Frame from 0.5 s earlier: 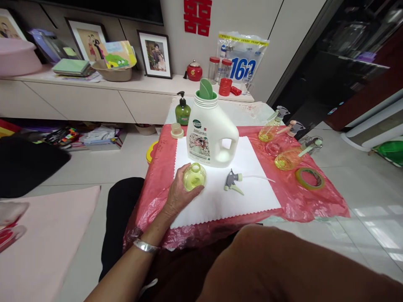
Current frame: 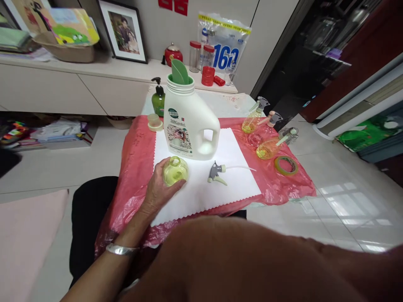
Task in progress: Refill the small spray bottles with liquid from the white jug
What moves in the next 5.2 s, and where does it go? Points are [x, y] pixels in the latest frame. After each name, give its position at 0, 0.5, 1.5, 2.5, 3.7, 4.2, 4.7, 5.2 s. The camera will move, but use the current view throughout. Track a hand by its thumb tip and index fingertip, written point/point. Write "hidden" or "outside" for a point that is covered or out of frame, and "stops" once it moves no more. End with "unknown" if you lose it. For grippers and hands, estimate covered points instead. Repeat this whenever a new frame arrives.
small yellow-green spray bottle: [175, 171] [176, 171] [176, 172] [179, 171] [179, 170] [177, 171] [176, 172] [169, 178]
grey and green trigger spray head: [216, 172] [216, 172] [216, 172] [228, 129] [182, 153] [181, 158] [177, 157] [178, 158]

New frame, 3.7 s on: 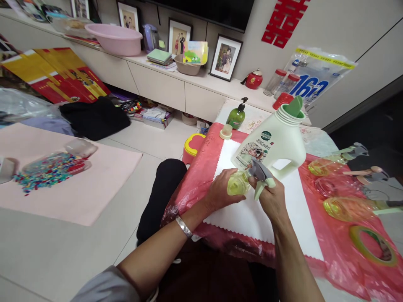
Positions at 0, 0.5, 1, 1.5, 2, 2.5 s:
grey and green trigger spray head: [259, 174] [257, 177] [253, 174] [252, 176] [251, 175] [247, 176]
left hand: [245, 198]/[238, 170] [245, 198]/[237, 170] [244, 198]/[233, 171] [240, 179]/[247, 171] [247, 176]/[245, 170] [244, 176]/[244, 171]

